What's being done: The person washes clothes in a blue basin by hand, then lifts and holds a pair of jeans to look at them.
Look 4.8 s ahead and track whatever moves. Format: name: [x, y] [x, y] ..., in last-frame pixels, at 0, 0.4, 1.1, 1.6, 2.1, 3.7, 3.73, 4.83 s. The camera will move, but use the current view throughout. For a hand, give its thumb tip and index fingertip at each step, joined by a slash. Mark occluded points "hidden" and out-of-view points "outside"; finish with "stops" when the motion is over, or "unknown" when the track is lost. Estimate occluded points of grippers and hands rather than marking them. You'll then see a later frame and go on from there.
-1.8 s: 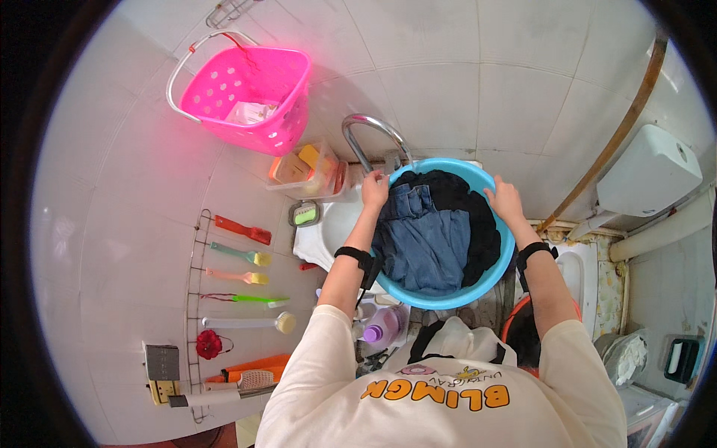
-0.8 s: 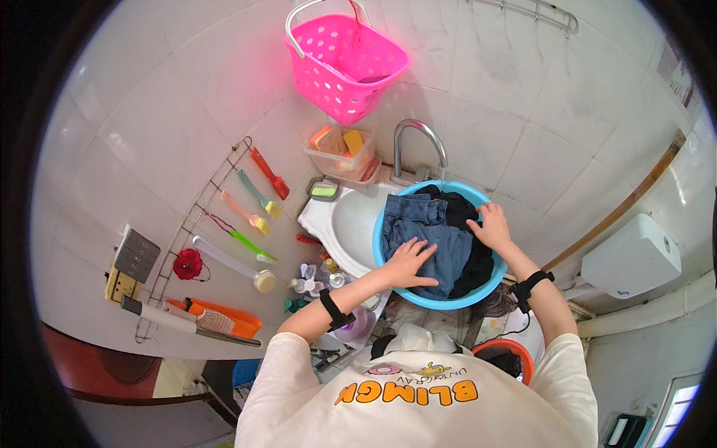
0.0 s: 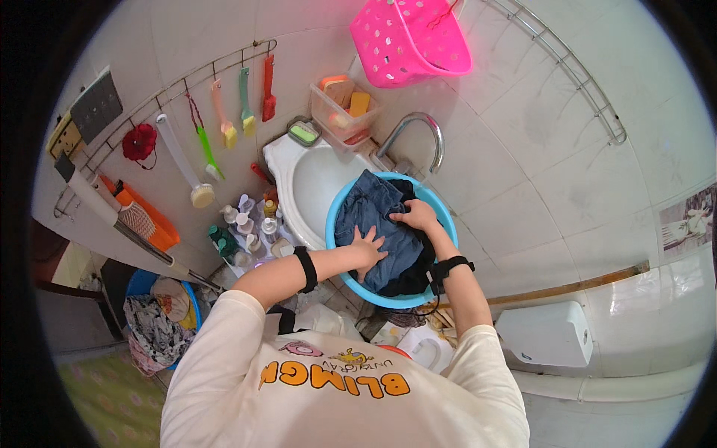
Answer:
blue jeans: [375, 224] [368, 223] [363, 245] [366, 254] [366, 261] hidden hidden hidden
black garment: [414, 241] [409, 212] [413, 222] [415, 224] [415, 220] [417, 230] [413, 228] [412, 225]
left hand: [359, 284]/[388, 254] [362, 283]/[386, 255] [397, 196]/[399, 189] [404, 212]/[397, 191] [401, 213]/[395, 195] [400, 217]/[394, 197] [398, 217]/[392, 197] [396, 213]/[390, 194]
right hand: [391, 218]/[406, 208] [389, 238]/[397, 237] [383, 247]/[391, 235] [371, 259]/[385, 241] [369, 259]/[377, 252] unknown

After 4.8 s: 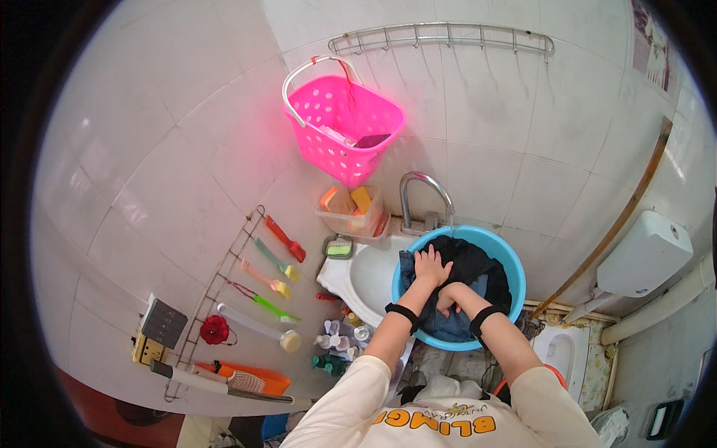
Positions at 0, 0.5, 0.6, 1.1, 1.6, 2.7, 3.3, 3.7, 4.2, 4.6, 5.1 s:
blue jeans: hidden [446, 321] [446, 323] [445, 320] [448, 304] [436, 293] [447, 303] [440, 306] [441, 291] [447, 301] [457, 286]
black garment: [470, 262] [471, 263] [470, 262] [468, 263] [469, 270] [482, 273] [487, 275] [400, 285] stops
left hand: [451, 263]/[437, 250] [451, 263]/[437, 251] [451, 264]/[437, 251] [448, 266]/[437, 253] [447, 256]/[439, 238] [455, 340]/[465, 307] [426, 309]/[426, 297] [423, 327]/[415, 299] [427, 312]/[418, 294] [442, 282]/[437, 273] [435, 253]/[423, 249]

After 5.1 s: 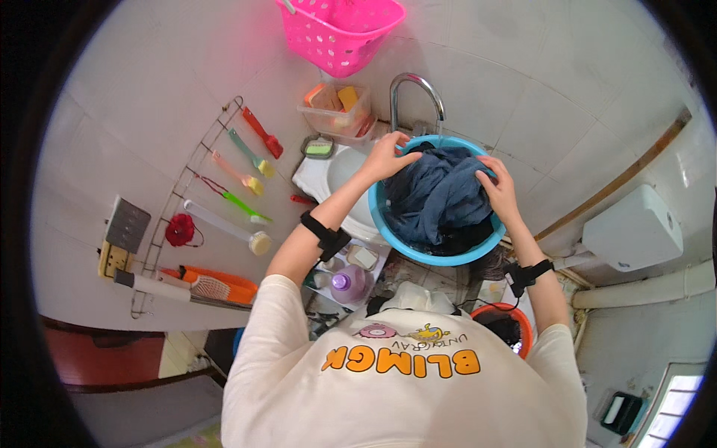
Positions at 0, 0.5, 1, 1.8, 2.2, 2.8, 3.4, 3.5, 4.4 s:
blue jeans: [439, 193] [433, 195] [436, 200] [437, 204] [429, 214] [441, 218] [427, 213] [422, 216] [435, 216]
left hand: [419, 154]/[407, 150] [426, 193]/[403, 170] [423, 177]/[402, 168] [422, 209]/[412, 197] [411, 265]/[406, 251] [399, 196]/[383, 189] [435, 159]/[421, 167] [426, 162]/[411, 169] [396, 206]/[384, 176]
right hand: [477, 176]/[479, 165] [462, 199]/[472, 178] [460, 215]/[464, 200] [470, 232]/[476, 223] [466, 198]/[475, 183] [504, 204]/[508, 194] [440, 195]/[444, 174] [434, 194]/[441, 173] [423, 194]/[437, 186]

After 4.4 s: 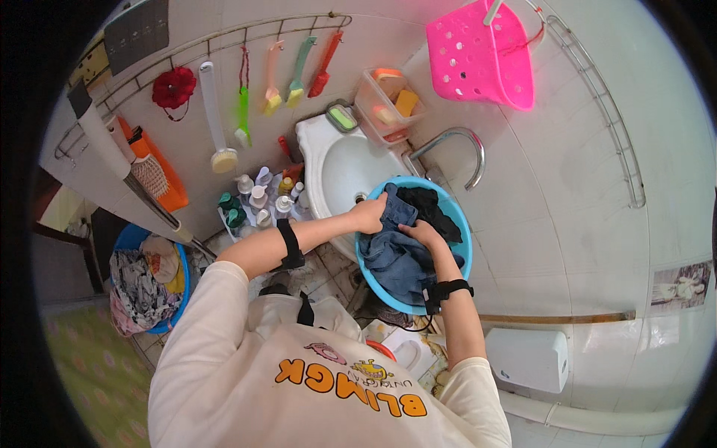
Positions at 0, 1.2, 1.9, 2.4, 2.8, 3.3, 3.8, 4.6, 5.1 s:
blue jeans: [397, 253] [463, 255] [454, 271] [459, 245] [455, 256] [419, 258] [425, 240] [429, 287] [424, 270]
left hand: [374, 223]/[380, 190] [428, 203]/[414, 195] [421, 239]/[404, 245] [424, 180]/[431, 162] [414, 190]/[427, 168] [378, 221]/[391, 205] [421, 201]/[433, 182] [398, 239]/[371, 237] [415, 228]/[424, 230]
right hand: [396, 227]/[409, 227] [564, 237]/[557, 227] [526, 281]/[528, 271] [531, 289]/[532, 288] [532, 295]/[532, 295] [464, 260]/[482, 257] [462, 248]/[462, 242] [467, 316]/[459, 315] [426, 302]/[463, 287]

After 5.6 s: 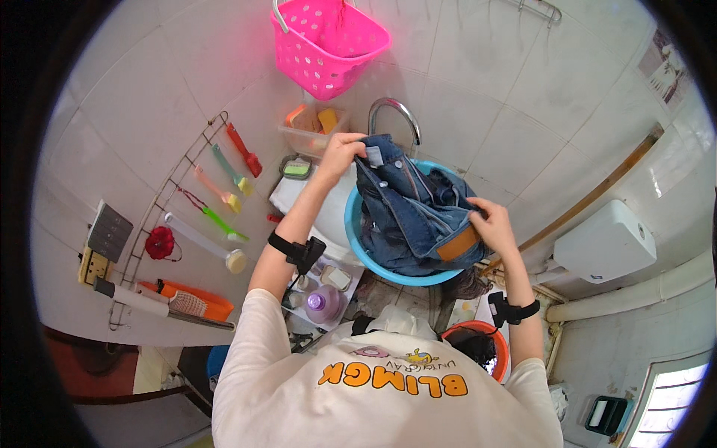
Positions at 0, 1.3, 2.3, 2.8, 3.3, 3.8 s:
blue jeans: [414, 215] [418, 249] [416, 249] [419, 249] [415, 252] [418, 258]
left hand: [362, 151]/[371, 151] [373, 241]/[370, 228] [372, 228]/[364, 230] [387, 293]/[396, 278] [349, 251]/[348, 257] [366, 267]/[358, 277]
right hand: [478, 213]/[475, 199] [486, 242]/[480, 223] [436, 281]/[445, 265] [436, 294]/[440, 274] [478, 262]/[482, 259] [467, 276]/[462, 272]

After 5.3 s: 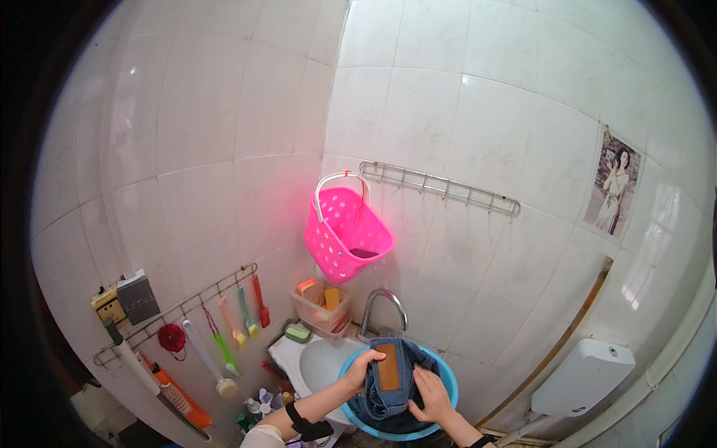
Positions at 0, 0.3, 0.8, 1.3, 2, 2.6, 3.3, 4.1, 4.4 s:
blue jeans: [392, 383] [395, 360] [412, 359] [419, 347] [427, 307] [427, 324] [394, 365] [402, 348] [405, 338]
left hand: [381, 355]/[389, 356] [365, 307]/[386, 309] [405, 317]/[421, 314] [389, 338]/[382, 309] [423, 320]/[413, 291] [410, 339]/[417, 334] [413, 339]/[410, 324] [365, 292]/[368, 288] [396, 369]/[391, 318]
right hand: [412, 396]/[416, 371] [455, 361]/[455, 352] [403, 356]/[415, 345] [473, 285]/[457, 280] [486, 226]/[474, 221] [494, 249]/[478, 248] [457, 350]/[441, 356] [442, 292]/[434, 286] [453, 267]/[442, 263]

